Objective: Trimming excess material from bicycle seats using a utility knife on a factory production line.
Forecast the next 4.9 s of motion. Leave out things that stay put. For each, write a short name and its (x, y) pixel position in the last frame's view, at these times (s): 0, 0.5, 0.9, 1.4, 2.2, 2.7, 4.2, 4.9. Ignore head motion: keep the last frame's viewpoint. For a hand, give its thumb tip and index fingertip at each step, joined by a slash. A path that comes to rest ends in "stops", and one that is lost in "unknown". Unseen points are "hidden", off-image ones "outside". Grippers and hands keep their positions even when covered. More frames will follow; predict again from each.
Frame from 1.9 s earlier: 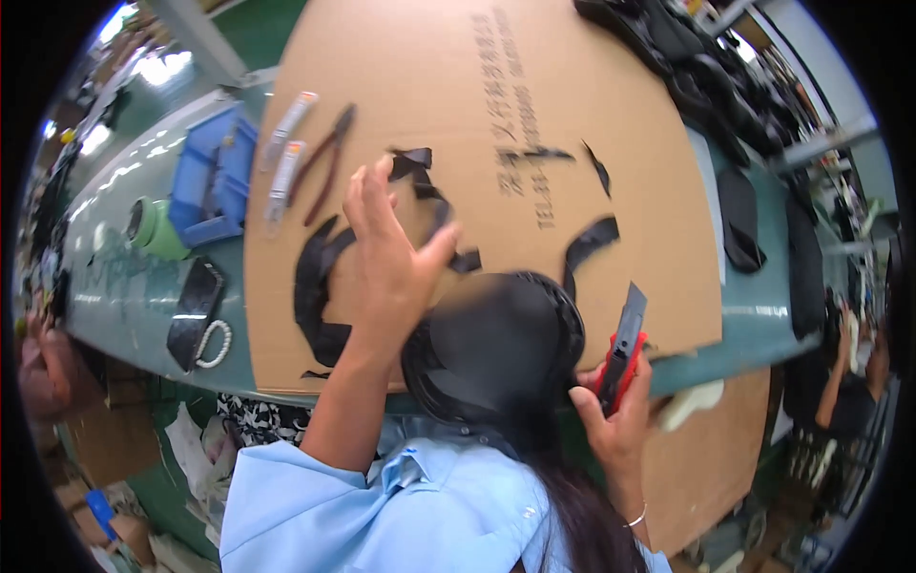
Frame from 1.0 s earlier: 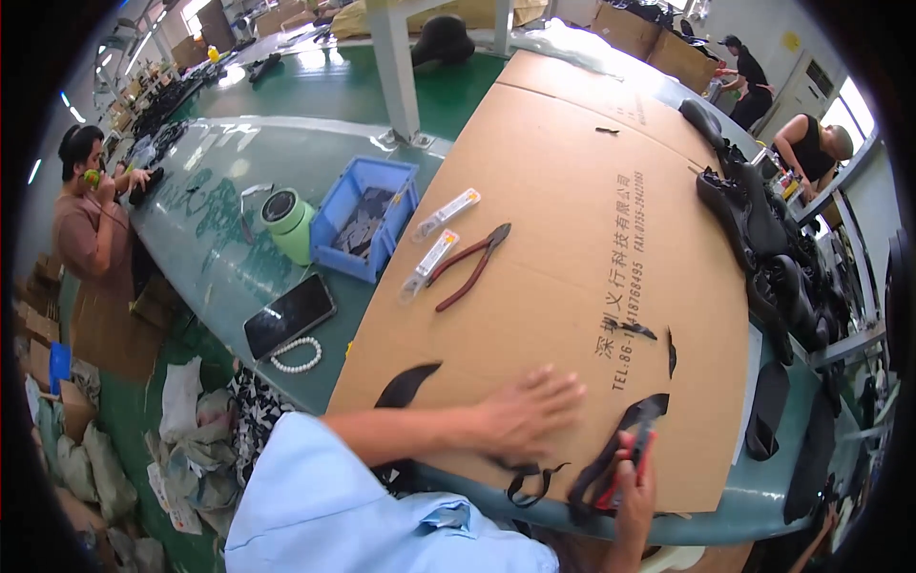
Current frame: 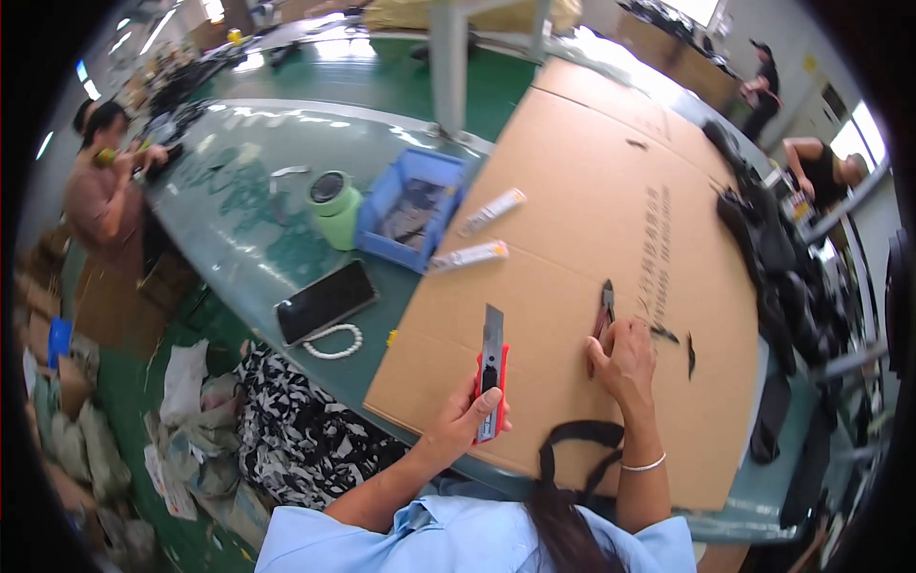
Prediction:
red utility knife: (491, 378) (543, 411) (531, 411) (526, 426) (518, 423) (446, 385) (797, 313) (815, 370)
red-handled cutting pliers: (603, 322) (582, 441) (587, 434) (584, 422) (566, 419) (486, 271) hidden hidden
black bicycle seat: hidden hidden hidden hidden hidden hidden (759, 231) (783, 246)
black bicycle seat: hidden hidden hidden hidden hidden hidden (786, 290) (773, 335)
left hand: (497, 390)/(508, 385) (544, 424)/(538, 419) (535, 416)/(534, 421) (523, 441)/(508, 446) (512, 438)/(501, 442) (445, 397)/(457, 399) (745, 246)/(736, 244) (757, 225)/(735, 209)
right hand: (594, 345)/(614, 333) (614, 399)/(620, 405) (587, 454)/(601, 447) (573, 446)/(584, 432) (556, 444)/(572, 445) (486, 303)/(499, 303) (793, 323)/(803, 319) (822, 353)/(822, 363)

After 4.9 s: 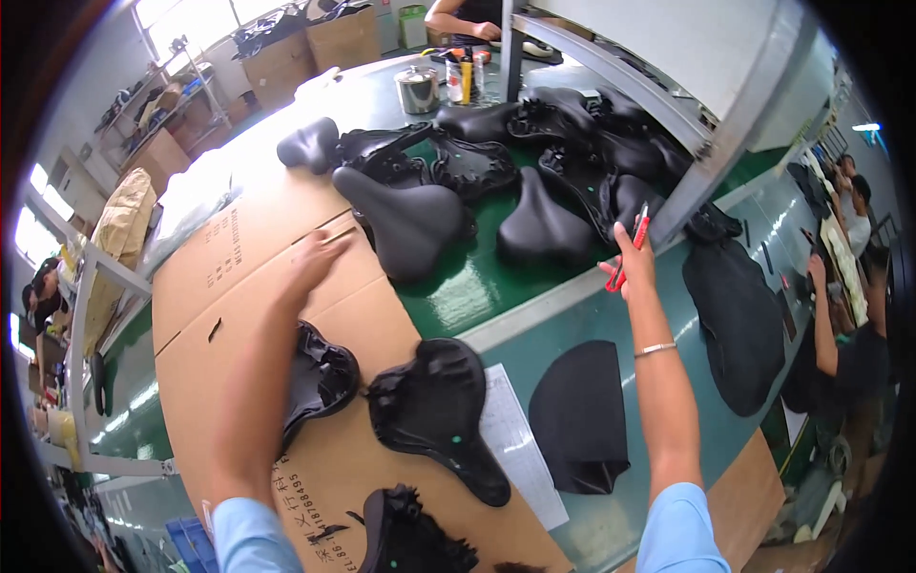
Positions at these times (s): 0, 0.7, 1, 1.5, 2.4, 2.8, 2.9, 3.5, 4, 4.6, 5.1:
red utility knife: (630, 249) (583, 339) (584, 193) (479, 241) (542, 174) (521, 243) (486, 286) (546, 211) (713, 263) (694, 200) (656, 220)
black bicycle seat: (404, 222) (281, 403) (268, 421) (249, 450) stops
black bicycle seat: (541, 225) (385, 435) (333, 502) stops
black bicycle seat: (394, 169) (394, 169) (394, 169) (353, 216) (314, 441) stops
black bicycle seat: (640, 205) (519, 245) (519, 245) (436, 286) (457, 291) stops
black bicycle seat: (379, 143) (379, 143) (379, 143) (379, 143) (355, 148) (303, 235) (246, 280) (231, 352) stops
black bicycle seat: hidden hidden (523, 129) (523, 129) (500, 141) (444, 190) (360, 257) (385, 499) stops
black bicycle seat: hidden (595, 155) (595, 155) (595, 155) (595, 155) (595, 155) (595, 155) (506, 174) (372, 316) (361, 332) (376, 328)
black bicycle seat: hidden hidden hidden hidden hidden hidden hidden (700, 206) (700, 206) (671, 184) (682, 200)
left hand: (354, 237)/(333, 239) (270, 300)/(301, 318) (379, 217)/(369, 249) (336, 255)/(347, 256) (374, 188)/(370, 161) (276, 273)/(281, 247) (224, 314)/(230, 291) (194, 343)/(212, 336) (329, 382)/(309, 330) (341, 411)/(313, 336) (361, 393)/(335, 322)
right hand: (617, 226)/(635, 221) (563, 371)/(539, 345) (566, 177)/(582, 165) (469, 279)/(453, 234) (546, 182)/(548, 167) (497, 264)/(501, 232) (471, 312)/(463, 272) (521, 210)/(521, 196) (700, 238)/(717, 238) (676, 201)/(689, 203) (655, 232)/(663, 197)

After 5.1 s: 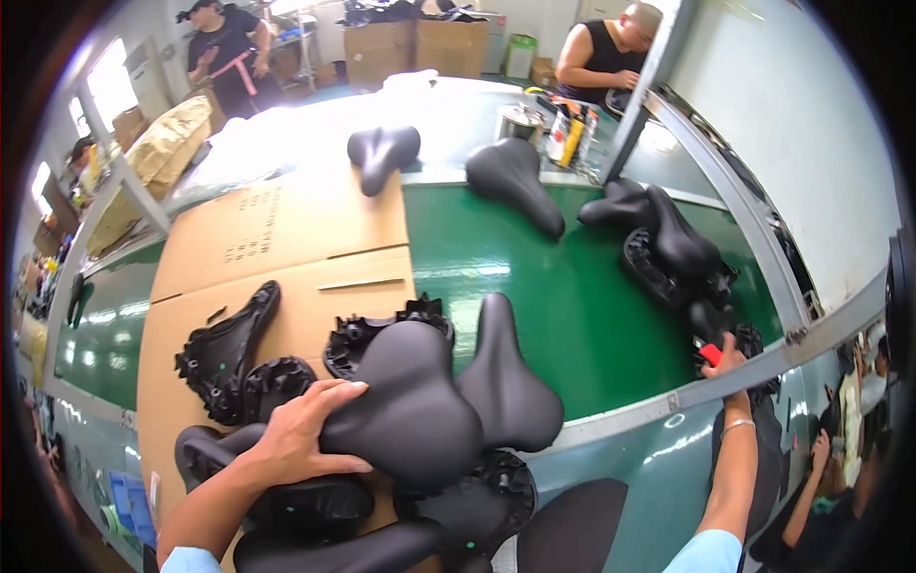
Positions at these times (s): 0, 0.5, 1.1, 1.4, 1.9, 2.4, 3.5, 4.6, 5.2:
red utility knife: (710, 354) (737, 438) outside outside outside outside outside outside outside
black bicycle seat: (336, 550) (336, 550) (175, 492) (204, 510) (239, 498) outside outside outside outside
black bicycle seat: (405, 408) (405, 382) outside stops
black bicycle seat: (751, 358) (752, 409) (525, 542) (257, 515) (257, 493) (257, 493) (257, 493) hidden hidden
left hand: (366, 473)/(360, 387) (342, 454)/(333, 374) (179, 546)/(193, 518) (205, 566)/(225, 543) outside/(238, 556) outside outside outside outside
right hand: (705, 366)/(725, 333) (762, 421)/(747, 421) outside/(605, 544) outside/(382, 560) outside outside outside outside outside

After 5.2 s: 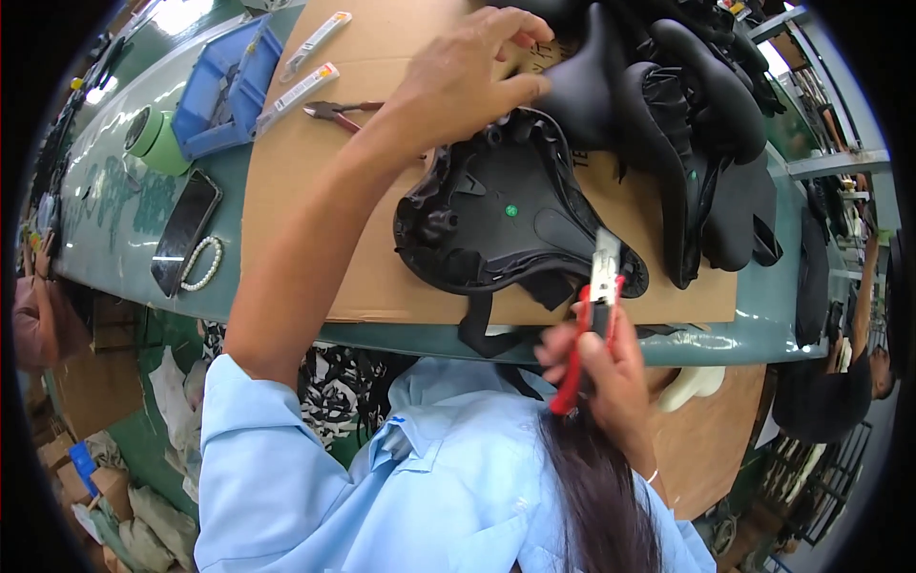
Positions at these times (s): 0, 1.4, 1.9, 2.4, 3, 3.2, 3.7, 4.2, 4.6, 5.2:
red utility knife: (591, 322) (598, 336) (608, 247) (604, 256) (595, 270) (584, 288) (594, 262) (580, 308) (600, 248) (594, 364)
black bicycle seat: (504, 211) (484, 262) (465, 248) (483, 224) (475, 251) (505, 234) (458, 224) (456, 191) (487, 326) (506, 328)
long black cover strip: hidden hidden hidden (512, 160) (567, 189) (617, 158) (538, 210) (498, 155) (471, 204) (437, 144)
left hand: (560, 93)/(554, 73) (542, 277)/(534, 296) (530, 210)/(507, 210) (461, 105)/(472, 136) (571, 157)/(552, 184) (629, 96)/(614, 145) (524, 204)/(522, 184) (468, 87)/(467, 101) (458, 147)/(498, 179) outside/(280, 14)
right hand: (575, 333)/(569, 295) (613, 377)/(611, 316) (619, 277)/(607, 214) (611, 282)/(601, 217) (593, 302)/(607, 237) (579, 311)/(598, 256) (592, 278)/(582, 225) (577, 333)/(589, 280) (609, 276)/(584, 216) (579, 397)/(597, 334)

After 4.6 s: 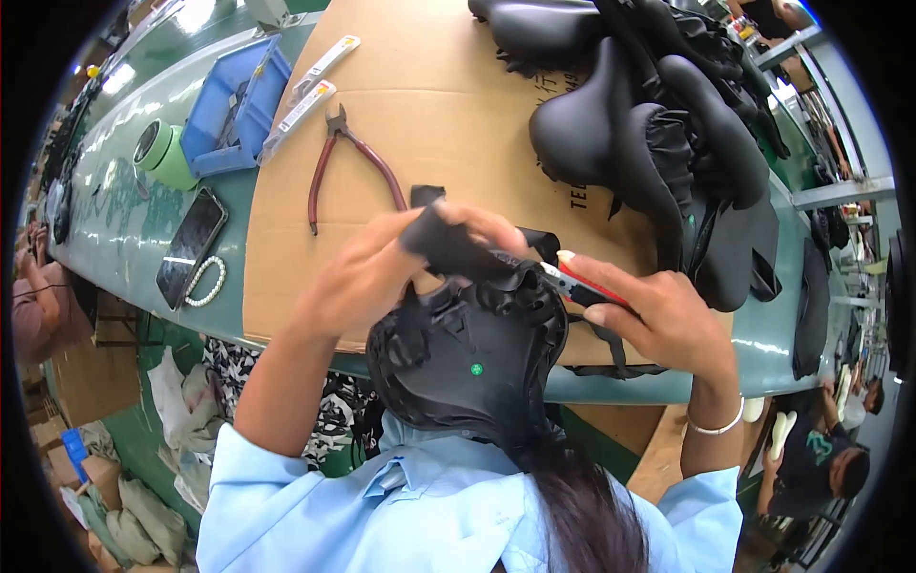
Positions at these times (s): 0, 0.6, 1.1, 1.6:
red utility knife: (590, 291) (577, 404) (579, 215) (566, 331)
black bicycle seat: (472, 365) (489, 365) (475, 337) (451, 320)
long black cover strip: (458, 251) (424, 194) (450, 166) (450, 166)
left hand: (445, 198)/(486, 227) (237, 17)/(268, 59) (515, 293)/(526, 250) (493, 314)/(469, 321)
right hand: (598, 318)/(575, 259) (562, 434)/(581, 377) (545, 242)/(595, 175) (568, 333)/(572, 268)

